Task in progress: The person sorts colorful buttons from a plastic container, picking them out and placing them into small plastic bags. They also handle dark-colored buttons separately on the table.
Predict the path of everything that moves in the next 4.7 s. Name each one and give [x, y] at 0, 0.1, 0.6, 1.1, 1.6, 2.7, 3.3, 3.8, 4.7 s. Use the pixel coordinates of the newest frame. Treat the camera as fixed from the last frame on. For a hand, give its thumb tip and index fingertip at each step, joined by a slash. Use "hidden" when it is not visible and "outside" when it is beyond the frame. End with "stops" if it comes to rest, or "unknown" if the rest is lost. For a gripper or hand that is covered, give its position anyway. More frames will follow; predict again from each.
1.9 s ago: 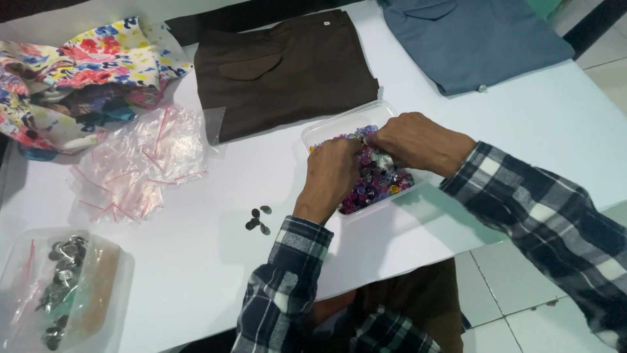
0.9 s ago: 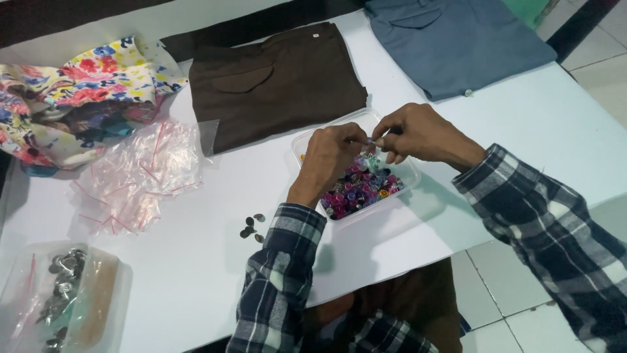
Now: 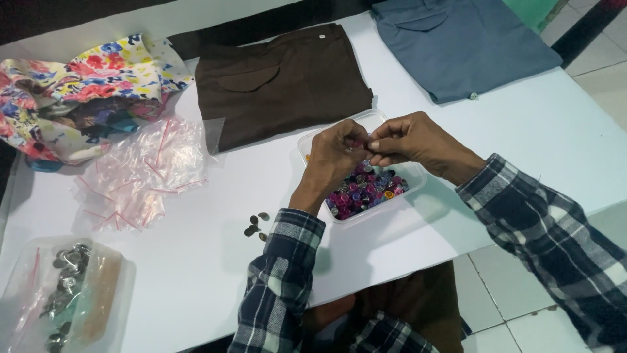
left hand: [369, 155]/[371, 137] [370, 155]/[369, 127] [372, 152]/[374, 139] [361, 143]/[360, 136] [361, 142]/[360, 134] [359, 139]/[357, 132] stops
right hand: [370, 150]/[366, 144] [370, 151]/[367, 146] [379, 147]/[372, 143] [381, 139]/[373, 134] [386, 165]/[387, 171] [371, 150]/[365, 141] [375, 144]/[365, 125] [384, 164]/[374, 164] [375, 153]/[365, 150]

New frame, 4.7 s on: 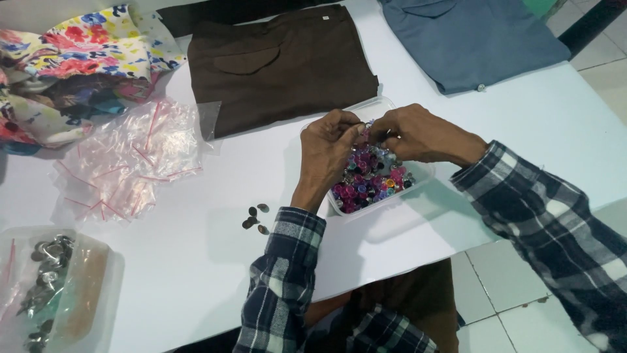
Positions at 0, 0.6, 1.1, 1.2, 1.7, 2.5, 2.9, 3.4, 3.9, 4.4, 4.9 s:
right hand: [381, 144]/[370, 141] [400, 150]/[388, 150] [395, 151]/[396, 152] [396, 152]/[392, 150] [382, 153]/[371, 149] [391, 151]/[386, 154] [392, 145]/[387, 145] [388, 140]/[380, 134] [390, 134]/[381, 133] [376, 147]/[377, 143] [377, 147]/[372, 138]

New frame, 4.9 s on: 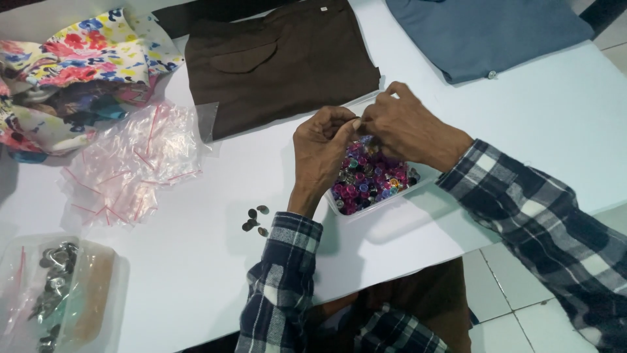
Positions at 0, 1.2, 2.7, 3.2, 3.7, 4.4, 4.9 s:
dark metallic button: hidden hidden [364, 115] [336, 154] [260, 228] [253, 225] [253, 231]
dark brown button: hidden hidden [359, 114] [302, 178] [248, 239] [244, 228] [242, 234]
left hand: [358, 122]/[356, 115] [359, 122]/[357, 114] [358, 112]/[357, 102] [334, 153]/[331, 141] [247, 241]/[246, 238] [247, 238]/[238, 225] [241, 239]/[236, 226]
right hand: [379, 142]/[374, 134] [374, 142]/[374, 135] [372, 118]/[362, 105] [347, 150]/[339, 136] [269, 222]/[260, 219] [259, 225]/[256, 210] [266, 220]/[258, 205]

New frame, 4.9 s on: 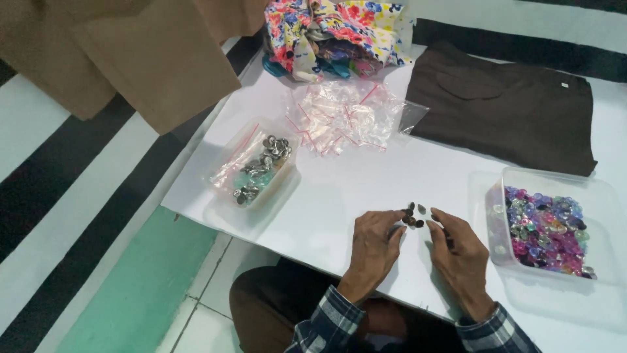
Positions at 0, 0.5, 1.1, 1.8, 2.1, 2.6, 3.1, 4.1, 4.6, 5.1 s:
small clear zip bag: hidden hidden hidden [364, 126] [379, 128] [407, 165] [424, 191] [428, 193] [425, 197] [423, 202]
left hand: [404, 228]/[407, 216] [340, 155]/[336, 135] [334, 164]/[331, 142] [339, 163]/[340, 143] [348, 157]/[348, 133] [400, 170]/[392, 157] [445, 213]/[430, 199] [431, 204]/[430, 199] [434, 211]/[435, 212] [422, 208]/[421, 213]
right hand: [431, 228]/[434, 212] [355, 141]/[348, 128] [357, 132]/[361, 129] [381, 119]/[376, 116] [393, 115]/[391, 104] [423, 176]/[419, 169] [451, 200]/[449, 197] [439, 205]/[442, 190] [432, 220]/[426, 202] [434, 211]/[428, 204]

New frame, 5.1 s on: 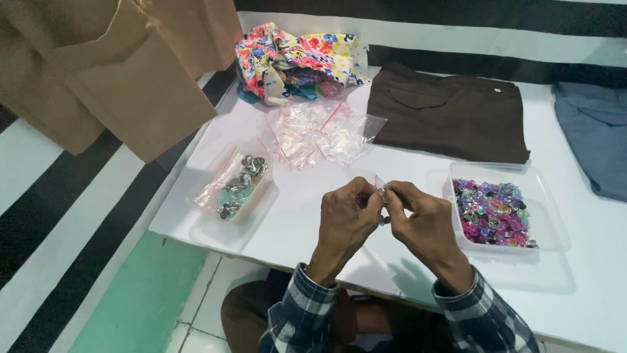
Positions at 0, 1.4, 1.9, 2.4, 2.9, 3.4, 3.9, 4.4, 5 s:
small clear zip bag: [378, 187] [383, 189] [369, 176] [360, 178] [358, 180] [352, 176] [359, 180] [361, 184] [356, 185]
grey oval metallic button: [386, 206] [386, 206] [386, 206] [386, 206] [386, 206] [386, 207] [383, 189] [368, 193] [353, 197]
left hand: [378, 192]/[378, 198] [375, 193]/[383, 189] [362, 168]/[367, 174] [344, 170]/[353, 165] [344, 177]/[352, 166] [337, 171]/[348, 162] [346, 174]/[354, 164] [356, 173]/[362, 170] [357, 170]/[360, 164]
right hand: [388, 193]/[382, 189] [390, 206]/[391, 205] [385, 184]/[369, 177] [390, 219]/[384, 208] [389, 218]/[387, 213] [389, 218]/[388, 212] [382, 195]/[379, 183] [376, 181]/[369, 176] [368, 185]/[363, 177]

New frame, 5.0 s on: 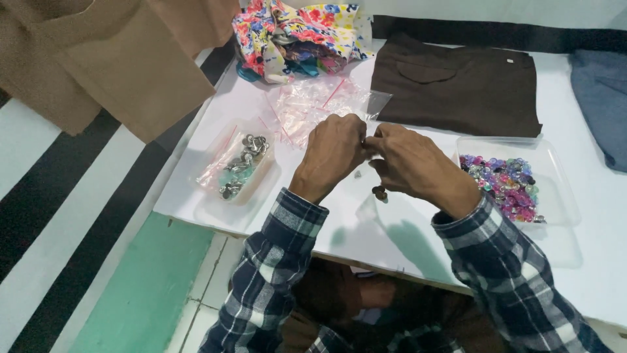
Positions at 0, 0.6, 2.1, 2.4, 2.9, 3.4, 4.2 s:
dark oval button: [383, 183] [383, 183] [382, 182] [384, 171] [369, 157] [368, 168] [365, 185]
right hand: [374, 162]/[368, 154] [395, 183]/[387, 172] [387, 183]/[387, 182] [387, 173]/[384, 168] [378, 163]/[368, 155] [375, 146]/[370, 136] [364, 160]/[366, 159]

